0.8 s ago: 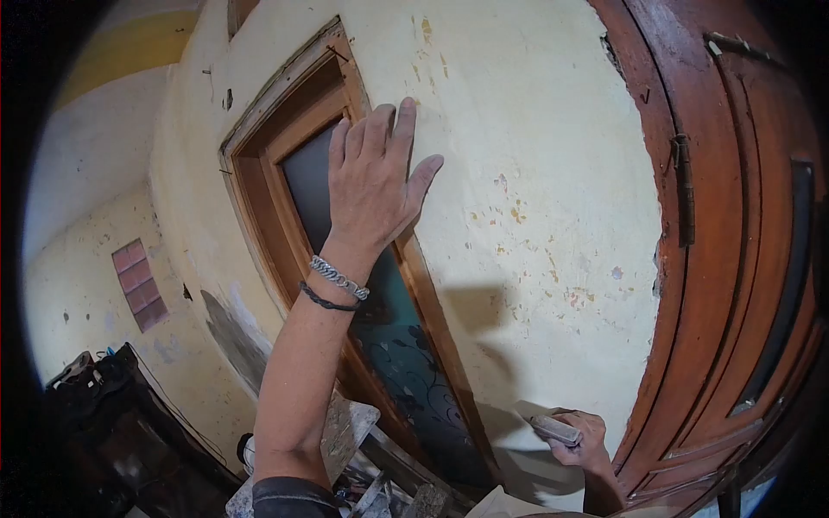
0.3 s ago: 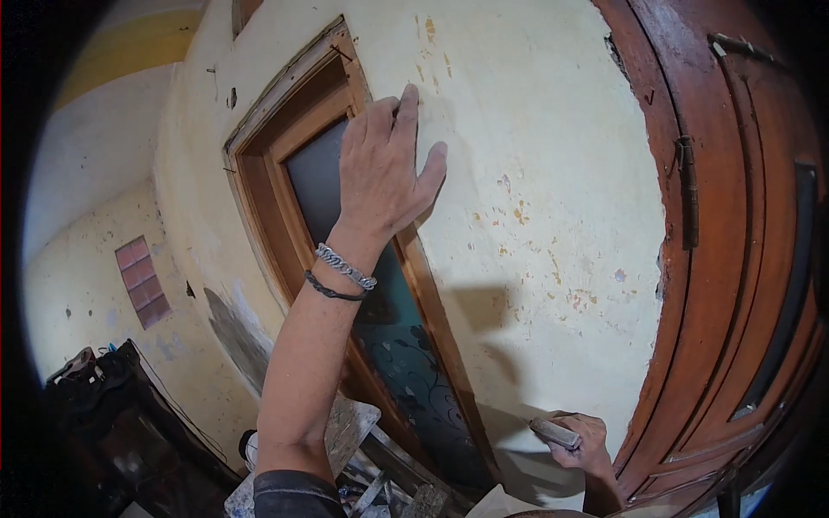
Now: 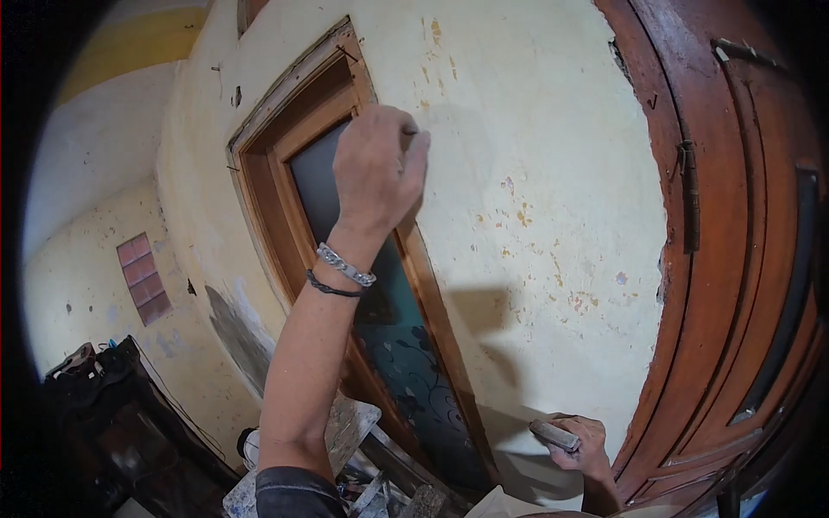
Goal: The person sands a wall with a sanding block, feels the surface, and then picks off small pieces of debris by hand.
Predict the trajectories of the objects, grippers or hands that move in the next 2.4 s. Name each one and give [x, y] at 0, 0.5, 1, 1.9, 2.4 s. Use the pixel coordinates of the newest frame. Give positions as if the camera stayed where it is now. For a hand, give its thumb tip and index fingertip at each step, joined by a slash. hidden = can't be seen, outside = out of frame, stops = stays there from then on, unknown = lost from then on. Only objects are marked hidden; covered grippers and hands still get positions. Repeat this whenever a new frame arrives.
left hand: [426, 138]/[416, 111] [413, 102]/[413, 74] [411, 108]/[411, 96] [416, 117]/[418, 107] [423, 105]/[412, 103]

